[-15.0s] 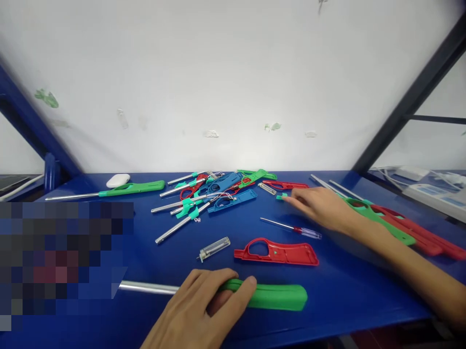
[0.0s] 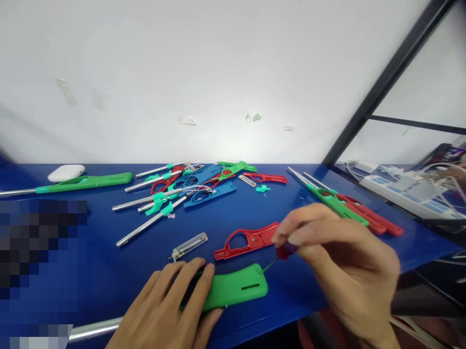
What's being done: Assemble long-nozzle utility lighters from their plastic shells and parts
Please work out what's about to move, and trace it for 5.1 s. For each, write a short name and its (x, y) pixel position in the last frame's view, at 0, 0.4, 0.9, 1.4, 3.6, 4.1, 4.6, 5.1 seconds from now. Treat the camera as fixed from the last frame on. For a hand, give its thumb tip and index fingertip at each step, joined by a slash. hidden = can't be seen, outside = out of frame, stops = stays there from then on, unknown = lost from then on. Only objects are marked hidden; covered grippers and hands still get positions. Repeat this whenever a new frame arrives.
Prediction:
green plastic shell half: (222, 289) (213, 299) (215, 296) (219, 294) (243, 313) (333, 224) (317, 223) (317, 223)
green lighter body with metal nozzle: (213, 296) (206, 305) (209, 302) (210, 300) (230, 319) (314, 215) (302, 214) (302, 214)
small screwdriver with purple and red handle: (282, 253) (276, 262) (283, 260) (283, 269) (302, 205) stops
red plastic shell half: (266, 177) (266, 177) (266, 177) (266, 177) (266, 177) (266, 177) (266, 177) (268, 168)
right hand: (295, 243)/(286, 239) (288, 253)/(284, 241) (297, 250)/(294, 237) (300, 263)/(283, 250) (268, 300)/(260, 243) (325, 231)/(318, 216) (272, 181)/(268, 175) (269, 179)/(263, 168)

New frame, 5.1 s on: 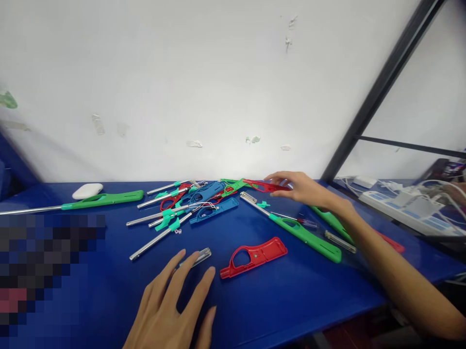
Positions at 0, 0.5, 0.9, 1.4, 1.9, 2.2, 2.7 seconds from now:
red plastic shell half: (267, 185) (242, 235) stops
blue plastic shell half: (216, 209) (216, 209) (216, 212) (233, 216) (238, 215) (235, 211) (239, 214)
left hand: (201, 304)/(212, 271) (186, 294)/(196, 259) (185, 287)/(190, 256) stops
right hand: (268, 195)/(263, 185) (238, 218)/(233, 215) (230, 219)/(227, 213) (247, 219)/(249, 217) (251, 215)/(250, 212) (246, 214)/(246, 211) (252, 194)/(253, 192)

